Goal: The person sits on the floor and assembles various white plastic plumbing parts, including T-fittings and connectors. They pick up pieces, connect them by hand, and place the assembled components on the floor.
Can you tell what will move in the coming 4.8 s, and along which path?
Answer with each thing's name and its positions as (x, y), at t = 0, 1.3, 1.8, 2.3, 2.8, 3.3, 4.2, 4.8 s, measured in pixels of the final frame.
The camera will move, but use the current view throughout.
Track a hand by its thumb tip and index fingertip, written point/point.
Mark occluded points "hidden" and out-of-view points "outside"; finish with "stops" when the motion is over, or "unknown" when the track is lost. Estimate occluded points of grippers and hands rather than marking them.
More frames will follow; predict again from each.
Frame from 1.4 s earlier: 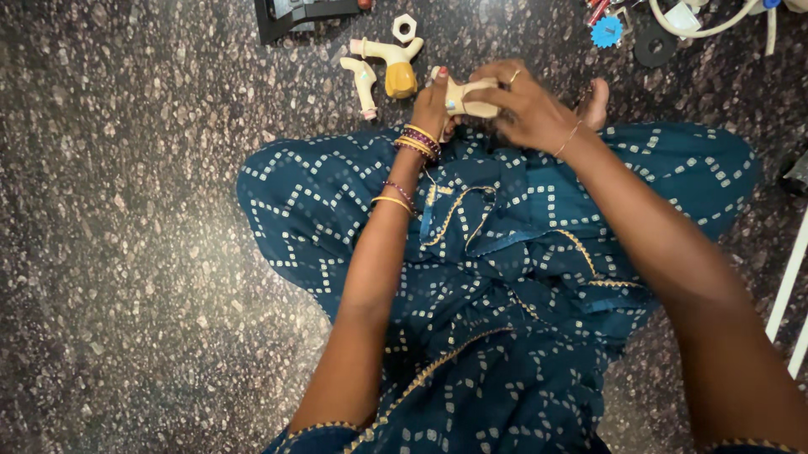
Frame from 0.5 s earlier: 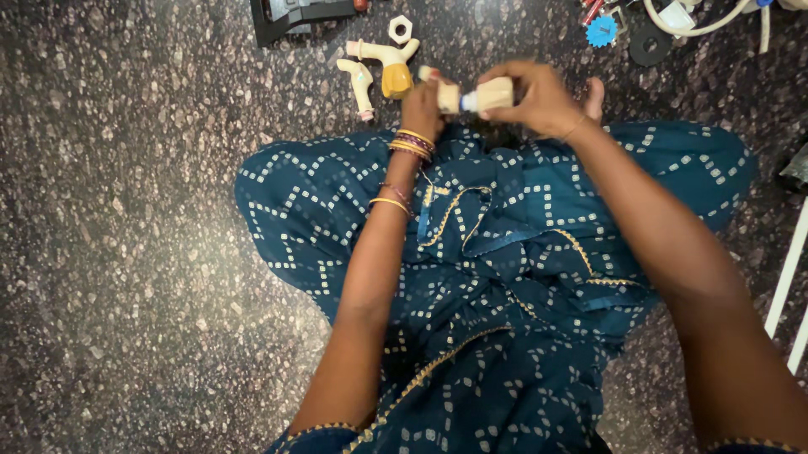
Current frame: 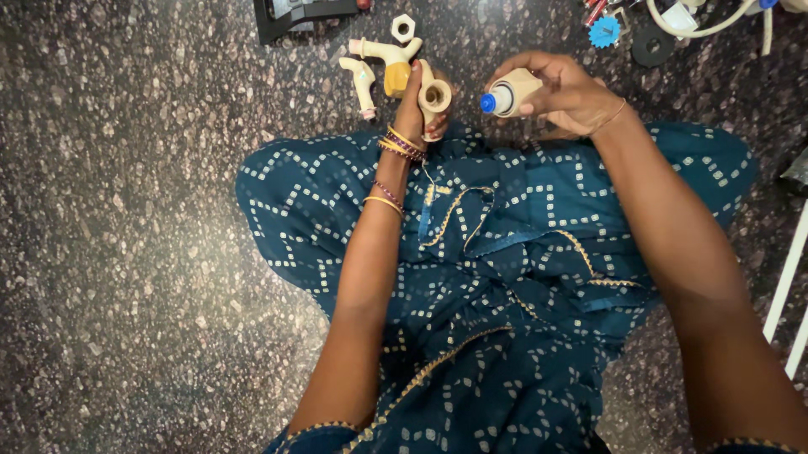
beige plastic tap body: (434, 98) outside outside (499, 10) (509, 26) (499, 82) (487, 79) (486, 80)
beige tap handle with blue-tipped spindle: (513, 93) outside outside outside outside (646, 8) (640, 10) (622, 18)
left hand: (412, 65)/(448, 97) outside outside (480, 30)/outside (488, 29)/(505, 46) (469, 69)/(520, 71) (476, 87)/(499, 76) (494, 103)/(496, 75)
right hand: (521, 111)/(500, 75) outside outside outside outside outside (681, 0)/outside (658, 10)/outside

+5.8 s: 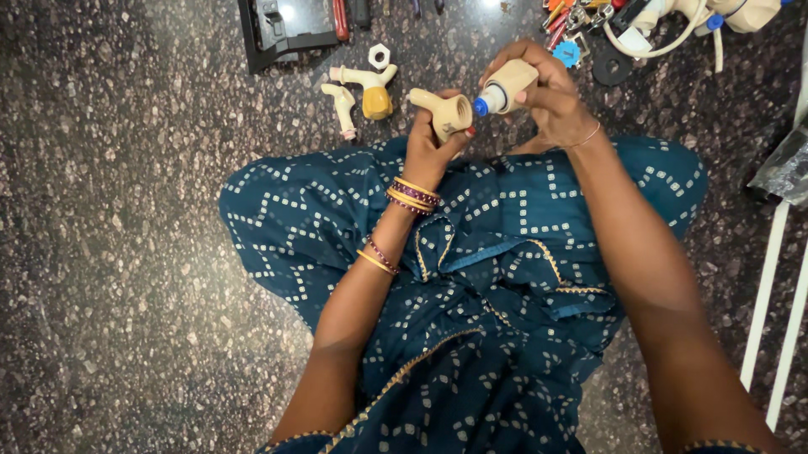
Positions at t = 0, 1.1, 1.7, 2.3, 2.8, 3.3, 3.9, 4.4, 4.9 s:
beige plastic tap body: (447, 115) (447, 122) (440, 116) (413, 119) (419, 116) (432, 114) (433, 132) (460, 133) (418, 123)
beige tap handle with blue-tipped spindle: (508, 87) (503, 105) (496, 99) (515, 53) (507, 40) (490, 59) (466, 137) (498, 134) (454, 122)
left hand: (469, 134)/(455, 96) (469, 146)/(460, 105) (460, 135)/(446, 97) (429, 124)/(417, 114) (436, 122)/(427, 118) (448, 126)/(437, 102) (428, 126)/(444, 124) (461, 132)/(445, 139) (416, 111)/(431, 120)
right hand: (520, 93)/(499, 66) (512, 130)/(508, 104) (497, 116)/(503, 88) (510, 56)/(519, 41) (510, 56)/(514, 29) (479, 89)/(481, 50) (458, 158)/(451, 122) (486, 144)/(489, 112) (491, 101)/(453, 108)

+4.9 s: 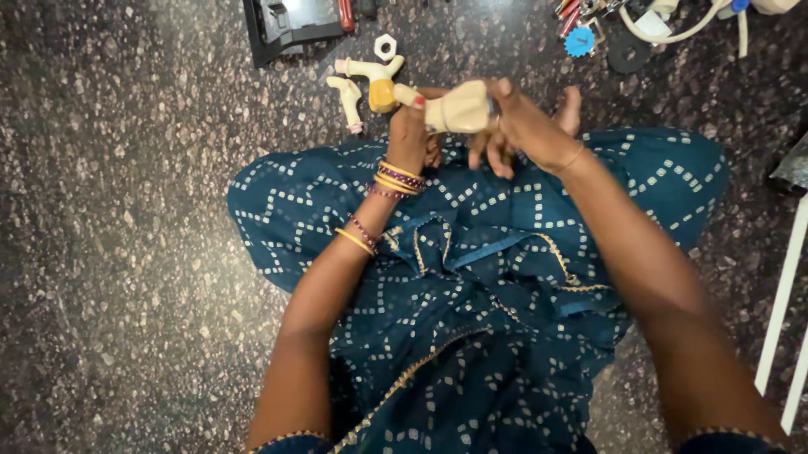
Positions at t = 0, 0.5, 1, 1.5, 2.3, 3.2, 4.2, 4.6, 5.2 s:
beige plastic tap body: (429, 111) (461, 124) (437, 115) (456, 123) (451, 82) (451, 113) (459, 116) (464, 108) (448, 114)
beige tap handle with blue-tipped spindle: (466, 108) (491, 132) (468, 121) (487, 131) (485, 90) (476, 117) (483, 121) (494, 105) (473, 123)
left hand: (427, 99)/(442, 108) (466, 124)/(449, 125) (424, 94)/(438, 130) (459, 115)/(447, 121) (460, 81)/(452, 90) (436, 100)/(445, 124) (448, 104)/(461, 125) (452, 91)/(460, 115) (443, 95)/(442, 102)
right hand: (504, 86)/(465, 94) (495, 104)/(476, 80) (472, 159)/(478, 96) (500, 92)/(476, 106) (499, 92)/(490, 89) (453, 135)/(480, 99) (474, 106)/(480, 103) (475, 110)/(482, 97) (468, 134)/(469, 89)

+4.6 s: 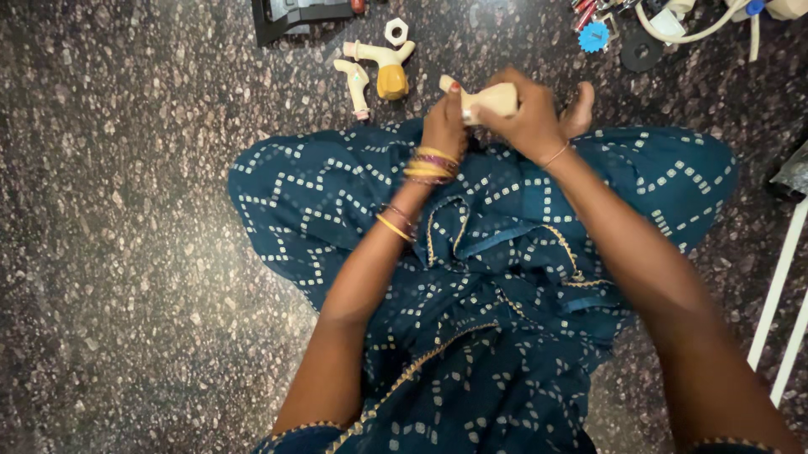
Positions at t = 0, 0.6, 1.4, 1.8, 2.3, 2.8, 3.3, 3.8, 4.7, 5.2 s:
beige plastic tap body: (466, 103) (450, 109) (441, 109) (437, 98) (428, 114) (442, 106) (397, 82) (324, 67) stops
beige tap handle with blue-tipped spindle: (497, 101) (478, 117) (472, 116) (469, 103) (458, 118) (471, 115) (499, 79) (506, 89) (519, 39) (460, 86)
cream tap body with pink threaded end: (357, 82) (357, 82) (357, 82) (357, 82) (357, 82) (357, 82) (357, 82) (357, 82) (363, 63) (422, 81)
left hand: (455, 86)/(460, 111) (447, 89)/(444, 96) (434, 82)/(441, 117) (426, 77)/(436, 90) (433, 83)/(425, 122) (440, 89)/(438, 114) (379, 71)/(391, 87) (335, 78)/(306, 69) (382, 71)/(355, 55) (436, 102)/(434, 69)
right hand: (479, 106)/(485, 93) (473, 128)/(476, 83) (467, 138)/(470, 87) (467, 122)/(465, 88) (465, 143)/(447, 137) (476, 92)/(463, 84) (487, 96)/(490, 59) (511, 102)/(508, 61) (529, 67)/(528, 20) (467, 111)/(463, 64)

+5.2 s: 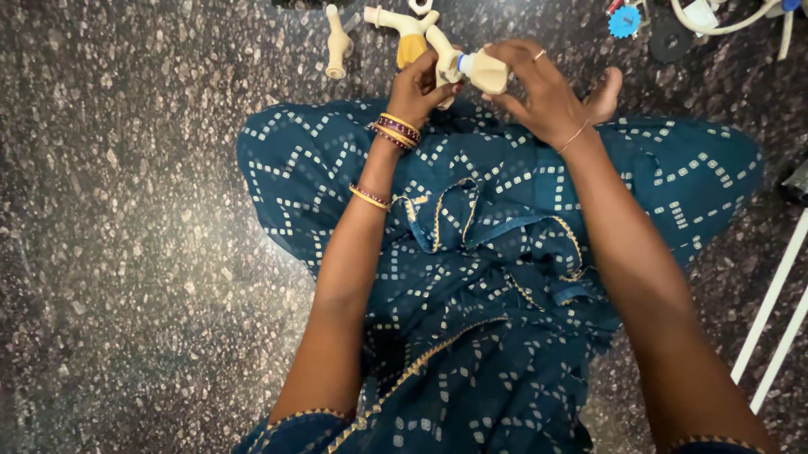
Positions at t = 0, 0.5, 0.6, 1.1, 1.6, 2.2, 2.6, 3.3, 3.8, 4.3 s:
beige plastic tap body: (337, 43) (337, 43) (337, 43) (337, 43) (337, 43) (363, 49) (380, 53) (441, 94) (456, 102) (439, 90)
beige tap handle with blue-tipped spindle: (485, 72) (488, 81) (491, 78) (496, 62) (489, 82) (500, 82) (500, 70) (478, 101) (488, 104) (477, 92)
cream tap body with pink threaded end: (447, 63) (453, 72) (453, 71) (434, 53) (378, 48) (377, 64) stops
left hand: (453, 89)/(454, 54) (456, 96)/(450, 60) (458, 96)/(450, 60) (442, 71)/(426, 49) (385, 60)/(367, 51) (349, 55)/(307, 20) (388, 58)/(355, 30) (457, 93)/(432, 52) (479, 119)/(447, 55) (460, 91)/(426, 44)
right hand: (489, 99)/(490, 48) (497, 105)/(488, 58) (490, 103)/(493, 54) (492, 80)/(494, 47) (482, 102)/(490, 63) (491, 100)/(503, 65) (494, 93)/(502, 51) (476, 114)/(478, 84) (507, 68)/(482, 107) (489, 102)/(483, 68)

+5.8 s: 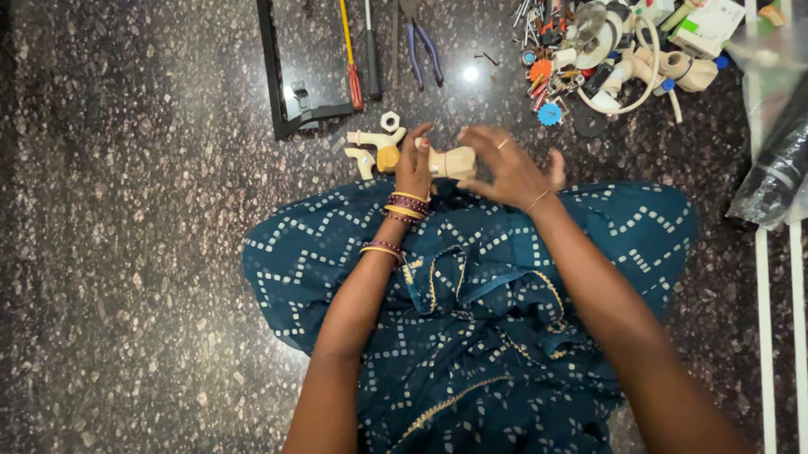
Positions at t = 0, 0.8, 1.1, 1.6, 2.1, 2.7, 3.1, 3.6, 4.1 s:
beige plastic tap body: (433, 160) (432, 162) (440, 169) (428, 164) (439, 173) (436, 171) (440, 173) (343, 146) (311, 164)
beige tap handle with blue-tipped spindle: (460, 163) (455, 165) (462, 174) (451, 169) (460, 181) (452, 185) (452, 183) (367, 155) (332, 164)
left hand: (426, 142)/(431, 127) (419, 142)/(426, 131) (428, 150)/(432, 139) (415, 144)/(423, 141) (426, 154)/(425, 141) (423, 149)/(426, 138) (433, 155)/(435, 144) (342, 121)/(333, 112) (303, 134)/(292, 135)
right hand: (464, 180)/(466, 140) (456, 186)/(460, 141) (450, 188)/(458, 170) (451, 188)/(452, 148) (450, 170)/(451, 189) (447, 185)/(444, 166) (453, 198)/(454, 179) (543, 87)/(541, 71) (633, 56)/(650, 47)

